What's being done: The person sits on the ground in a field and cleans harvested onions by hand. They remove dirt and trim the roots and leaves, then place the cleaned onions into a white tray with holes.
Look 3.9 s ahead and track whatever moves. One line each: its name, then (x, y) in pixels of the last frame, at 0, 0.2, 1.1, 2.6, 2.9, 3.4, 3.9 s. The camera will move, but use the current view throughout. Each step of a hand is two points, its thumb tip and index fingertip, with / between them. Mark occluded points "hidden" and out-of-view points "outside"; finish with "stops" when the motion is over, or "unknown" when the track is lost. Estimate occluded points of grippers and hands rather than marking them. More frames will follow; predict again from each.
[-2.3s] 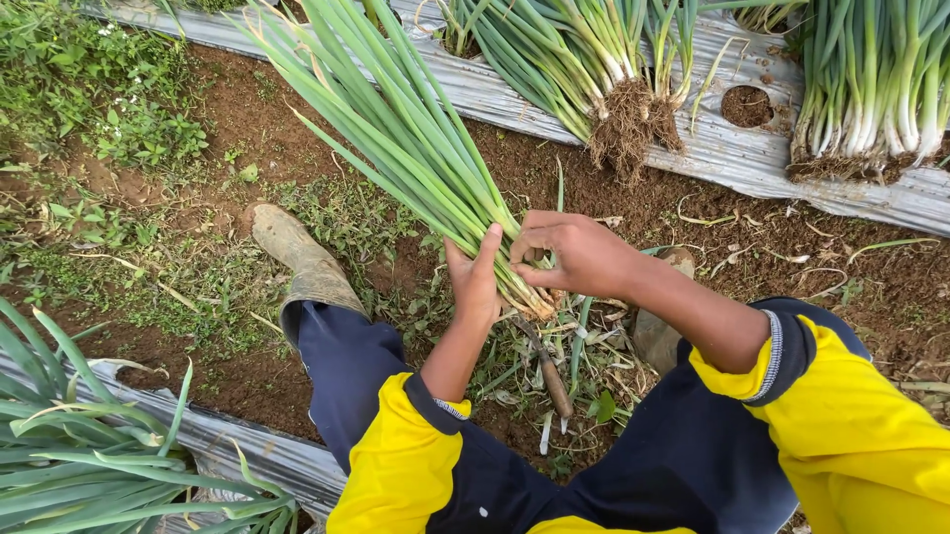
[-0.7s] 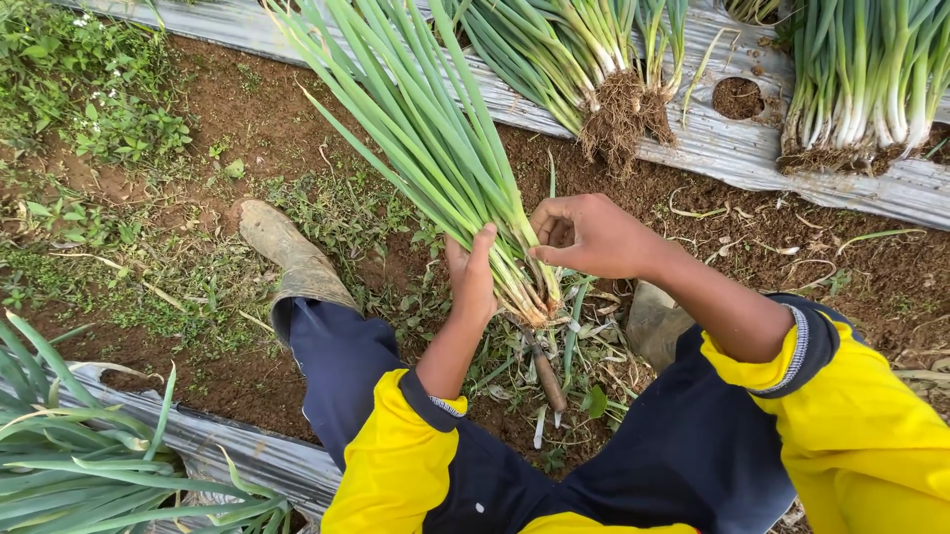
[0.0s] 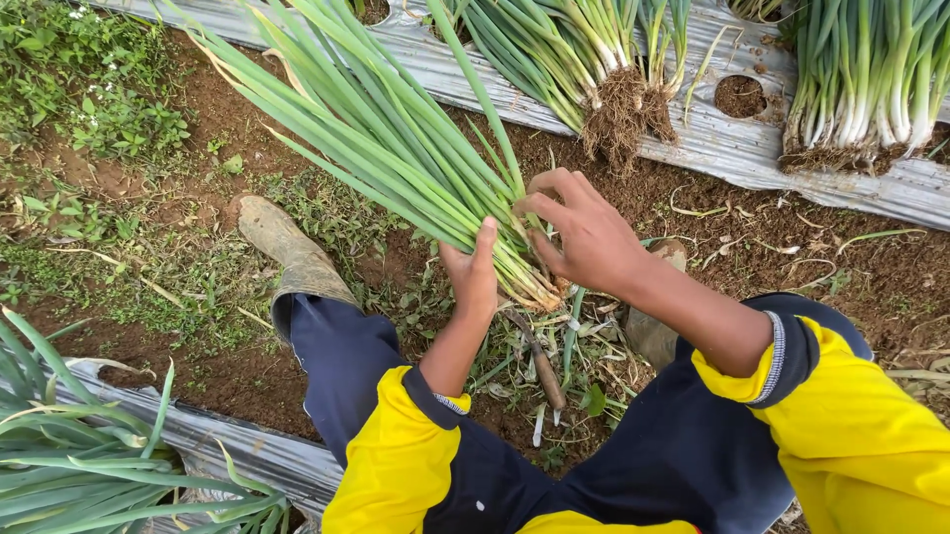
bunch of green onions: (425, 178) (431, 168) (459, 170) (443, 171) (438, 167) (450, 173) (451, 173)
left hand: (503, 209)/(448, 210) (492, 226)/(460, 204) (523, 229)/(453, 205) (487, 219)/(458, 199) (485, 198)/(432, 213) (491, 221)/(466, 201) (489, 218)/(459, 199)
right hand: (538, 229)/(521, 209) (531, 241)/(521, 215) (533, 241)/(533, 225) (541, 273)/(545, 264) (538, 274)/(526, 258) (537, 268)/(526, 254) (538, 256)/(521, 247)

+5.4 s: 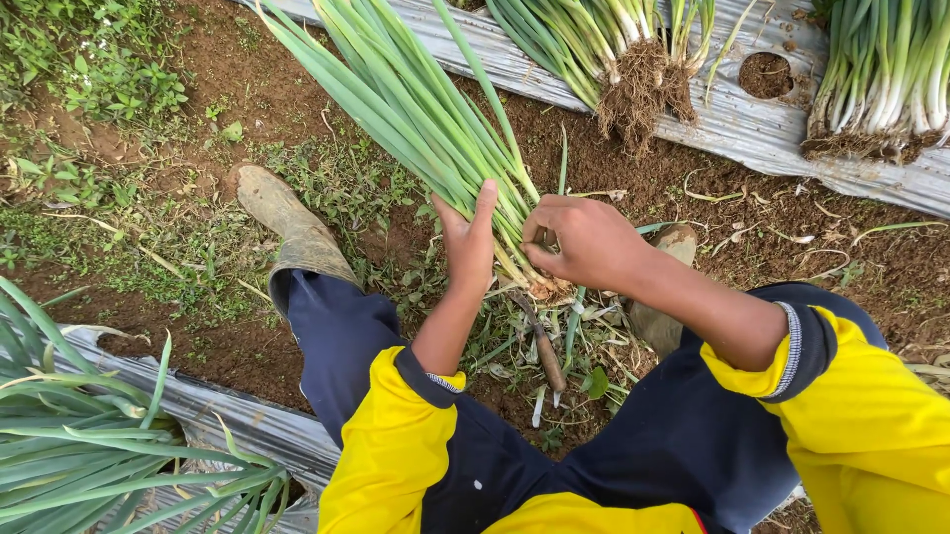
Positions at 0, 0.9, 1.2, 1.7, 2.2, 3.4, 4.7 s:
bunch of green onions: (448, 145) (474, 149) (510, 154) (538, 165) (473, 226) (504, 239) (508, 239)
left hand: (489, 178)/(434, 193) (470, 181)/(454, 174) (528, 207)/(483, 200) (552, 247)/(509, 197) (529, 291)/(504, 246) (537, 302)/(508, 273) (537, 308)/(520, 280)
right hand: (534, 243)/(537, 241) (535, 205)/(557, 165) (520, 262)/(560, 189) (526, 256)/(535, 200) (539, 305)/(522, 255) (556, 215)/(548, 211) (549, 186)/(559, 184)

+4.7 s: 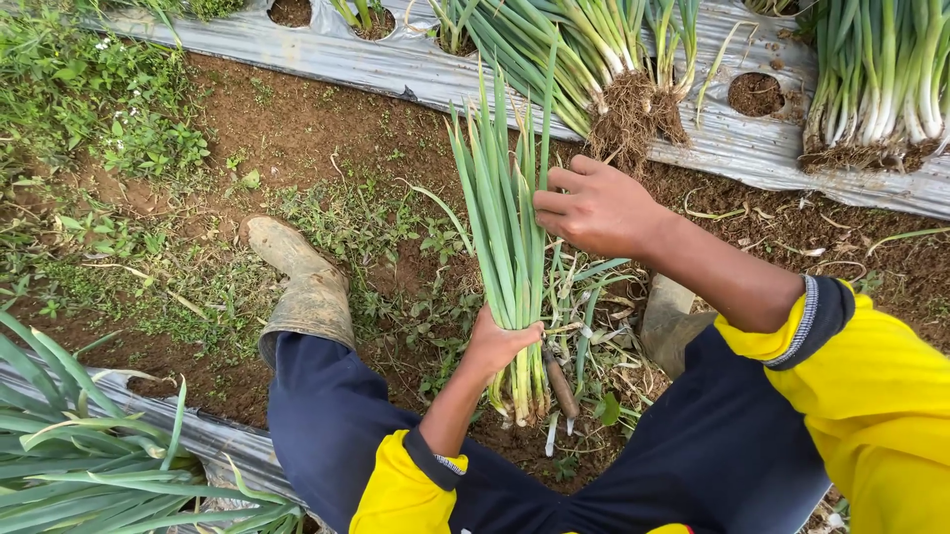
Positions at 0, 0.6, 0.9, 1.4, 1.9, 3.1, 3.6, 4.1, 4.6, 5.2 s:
bunch of green onions: (509, 267) (527, 269) (534, 269) (530, 274) (517, 265) (497, 245) (499, 245) (517, 269) (522, 279) (514, 259)
left hand: (540, 333)/(523, 306) (543, 335)/(525, 298) (544, 333)/(497, 288) (552, 332)/(499, 288) (556, 319)/(494, 279) (541, 307)/(473, 271) (537, 309)/(473, 270) (556, 324)/(492, 283) (557, 338)/(525, 302) (545, 322)/(494, 285)
right hand: (541, 216)/(551, 213) (584, 165)/(587, 162) (570, 229)/(565, 219) (561, 256)/(556, 246) (547, 245)/(550, 236) (542, 280)/(536, 274) (559, 242)/(556, 237) (557, 255)/(554, 242) (544, 249)/(548, 244) (596, 178)/(600, 163)

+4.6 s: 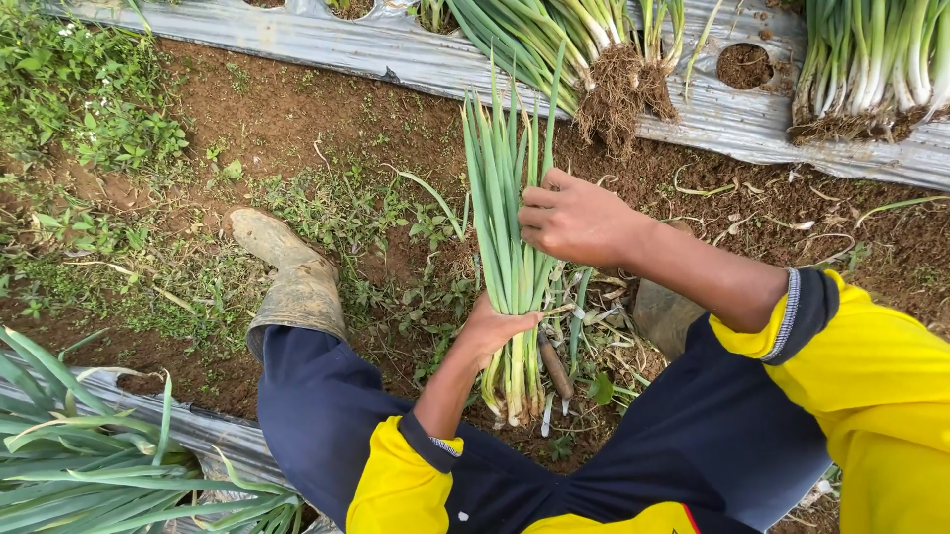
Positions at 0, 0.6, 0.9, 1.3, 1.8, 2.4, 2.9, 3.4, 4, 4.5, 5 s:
bunch of green onions: (511, 264) (502, 244) (503, 240) (503, 246) (508, 245) (514, 252) (503, 245) (498, 239) (499, 242) (455, 244) (518, 217)
left hand: (548, 323)/(515, 288) (534, 307)/(483, 272) (539, 311)/(499, 272) (539, 319)/(525, 281) (530, 317)/(519, 288) (539, 332)/(525, 286) (532, 322)/(525, 283) (534, 313)/(511, 266) (533, 319)/(512, 274) (526, 285)/(482, 261) (565, 301)/(502, 242)
right hand: (531, 233)/(535, 228) (582, 157)/(585, 142) (569, 166)/(568, 155) (550, 194)/(550, 183) (556, 201)/(541, 199) (557, 197)/(553, 190) (542, 175)/(543, 178) (538, 162)/(535, 170) (536, 134)/(542, 150) (547, 229)/(549, 188) (509, 267)/(527, 239)

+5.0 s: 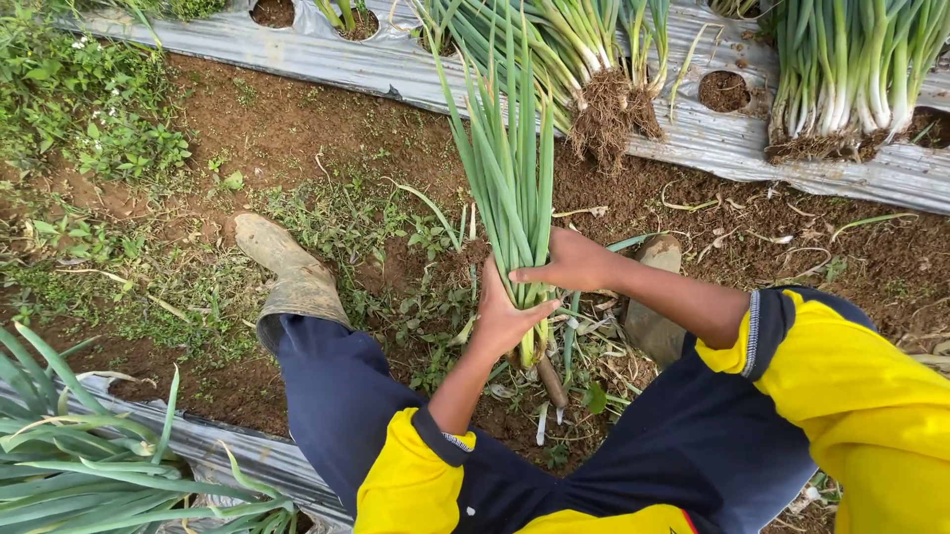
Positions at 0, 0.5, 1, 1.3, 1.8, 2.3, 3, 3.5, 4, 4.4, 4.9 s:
bunch of green onions: (518, 223) (519, 237) (513, 239) (516, 240) (520, 246) (525, 247) (529, 249) (533, 247) (536, 254) (521, 251) (499, 258)
left hand: (562, 304)/(502, 246) (562, 324)/(547, 278) (534, 309)/(515, 283) (544, 308)/(496, 275) (542, 310)/(496, 279) (542, 313)/(498, 284) (536, 328)/(525, 305) (536, 326)/(525, 308) (552, 336)/(530, 309) (537, 327)/(539, 312) (514, 338)/(504, 307)
right hand: (509, 269)/(526, 245) (529, 294)/(518, 264) (583, 162)/(606, 120) (577, 186)/(571, 177) (572, 186)/(571, 185) (568, 196)/(571, 190) (650, 155)/(655, 131) (619, 165)/(609, 161) (598, 154)/(610, 158) (588, 133)/(600, 144) (598, 158)/(587, 138)

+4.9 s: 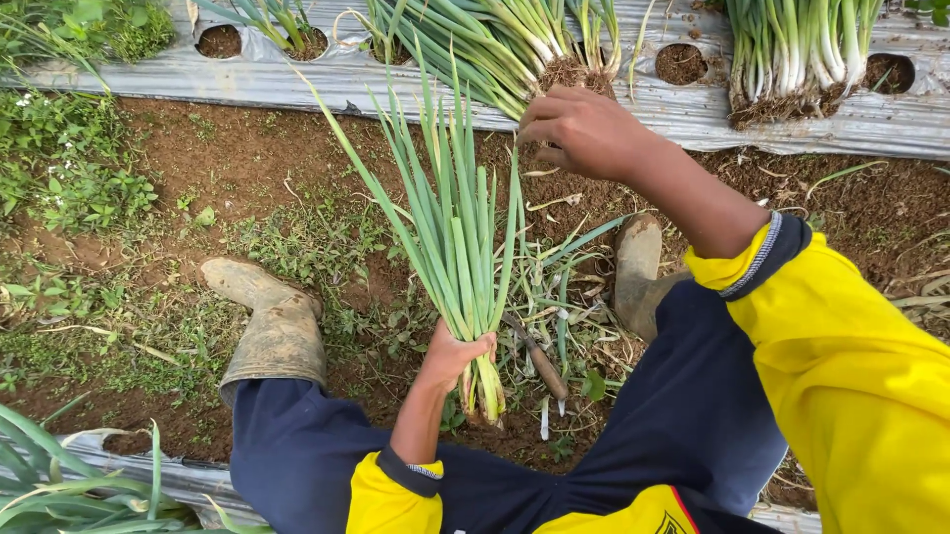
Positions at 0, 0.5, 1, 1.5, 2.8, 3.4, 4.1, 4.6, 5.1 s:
bunch of green onions: (463, 267) (465, 274) (449, 267) (471, 271) (498, 271) (497, 276) (501, 276) (507, 276) (499, 267)
left hand: (489, 344)/(476, 314) (499, 358)/(490, 313) (490, 340)/(482, 311) (502, 350)/(491, 319) (502, 349)/(491, 327) (517, 345)/(477, 310) (498, 350)/(482, 318) (507, 350)/(472, 311) (474, 340)/(450, 310)
right hand: (536, 156)/(523, 138) (510, 146)/(520, 145) (511, 119)/(527, 132) (527, 173)/(523, 165) (563, 136)/(554, 134) (514, 203)/(520, 203) (522, 200)/(538, 201) (512, 193)/(527, 197) (602, 79)/(589, 68)

